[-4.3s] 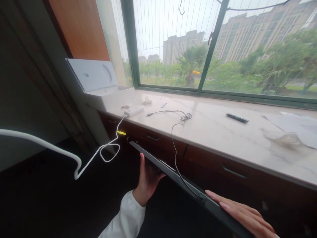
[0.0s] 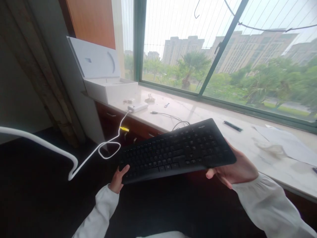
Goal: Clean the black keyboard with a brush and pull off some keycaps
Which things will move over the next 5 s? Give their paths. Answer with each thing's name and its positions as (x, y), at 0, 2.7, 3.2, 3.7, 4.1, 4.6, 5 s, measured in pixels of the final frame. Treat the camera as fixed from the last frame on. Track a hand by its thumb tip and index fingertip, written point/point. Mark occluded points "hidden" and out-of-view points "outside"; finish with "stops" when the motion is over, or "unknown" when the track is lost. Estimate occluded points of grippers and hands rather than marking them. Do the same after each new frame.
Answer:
black wired keyboard: (167, 153) (208, 134) (198, 130) stops
small blue cleaning brush: (166, 105) (166, 105) (166, 105) (170, 104) (212, 107) (228, 107) (245, 119)
left hand: (128, 165)/(130, 160) (184, 108)/(180, 108) (171, 102)/(166, 101) (172, 106)/(168, 105) (205, 107)/(203, 107) (196, 111)/(189, 113) (185, 106)/(178, 110)
right hand: (221, 139)/(201, 152) (246, 139)/(246, 145) unknown

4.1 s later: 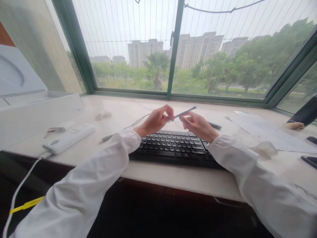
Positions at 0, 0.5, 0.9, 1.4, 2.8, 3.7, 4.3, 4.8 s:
small blue cleaning brush: (182, 113) (202, 112) (226, 122) (231, 142) (235, 140) (229, 135) (241, 136) (231, 130)
left hand: (173, 116)/(171, 116) (164, 123)/(157, 126) (149, 117)/(143, 123) (150, 118)/(143, 123) stops
right hand: (178, 117)/(179, 118) (202, 108)/(197, 113) (222, 121)/(222, 125) (230, 142)/(237, 145) (233, 141)/(240, 144) (228, 134)/(231, 136) (237, 137)/(241, 139) (231, 129)/(232, 132)

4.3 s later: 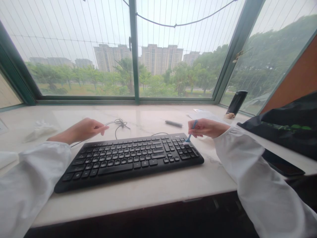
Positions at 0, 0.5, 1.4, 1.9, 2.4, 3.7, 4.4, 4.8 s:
small blue cleaning brush: (192, 132) (183, 128) (194, 129) (189, 120) (172, 130) (177, 132) (175, 133) (180, 133)
right hand: (188, 133)/(193, 135) (182, 127)/(186, 129) (191, 130)/(196, 132) (186, 119)/(188, 122) (168, 129)/(172, 132) (174, 132)/(178, 134) (171, 133)/(176, 135) (177, 133)/(181, 135)

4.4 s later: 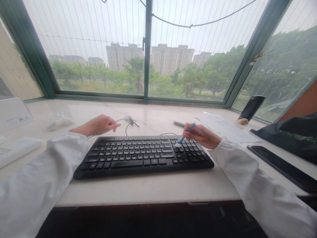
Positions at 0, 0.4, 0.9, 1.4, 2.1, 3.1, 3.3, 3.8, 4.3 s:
small blue cleaning brush: (186, 135) (191, 135) (184, 141) (189, 138) (192, 143) (192, 142) (187, 139) (144, 138) (79, 153)
left hand: (120, 126)/(113, 132) (120, 126)/(114, 132) (120, 126)/(114, 133) (120, 126)/(114, 133) (120, 126)/(114, 133) (120, 126)/(114, 133) (120, 126)/(114, 133) (120, 126)/(114, 133) (114, 123)/(109, 129)
right hand: (182, 134)/(186, 137) (188, 134)/(191, 137) (181, 141)/(184, 143) (186, 137)/(189, 141) (188, 143)/(196, 145) (186, 138)/(193, 144) (185, 135)/(186, 140) (143, 138)/(146, 141) (77, 153)/(80, 157)

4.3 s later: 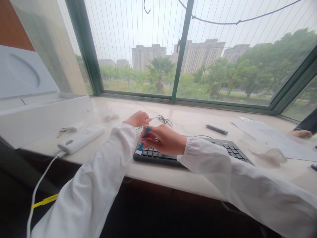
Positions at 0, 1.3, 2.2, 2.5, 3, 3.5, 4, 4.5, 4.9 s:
small blue cleaning brush: (144, 140) (233, 157) (142, 139) (149, 144) (164, 144) (183, 146) (210, 150) (227, 151) (185, 133)
right hand: (142, 140)/(144, 143) (231, 156)/(234, 162) (140, 141)/(142, 144) (147, 142)/(150, 145) (163, 143)/(166, 147) (181, 146)/(185, 152) (209, 150)/(214, 157) (226, 152)/(230, 158) (183, 132)/(186, 137)

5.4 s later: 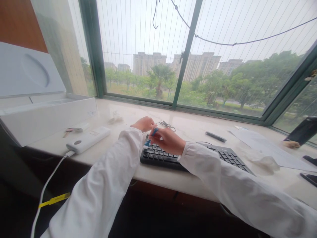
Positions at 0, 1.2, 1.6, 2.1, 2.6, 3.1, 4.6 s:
small blue cleaning brush: (151, 138) (151, 141) (158, 143) (174, 145) (194, 149) (216, 152) (151, 135)
right hand: (150, 139)/(151, 142) (150, 141)/(151, 144) (158, 143)/(158, 145) (173, 145)/(174, 148) (193, 147)/(196, 152) (214, 152)/(218, 157) (151, 135)/(152, 138)

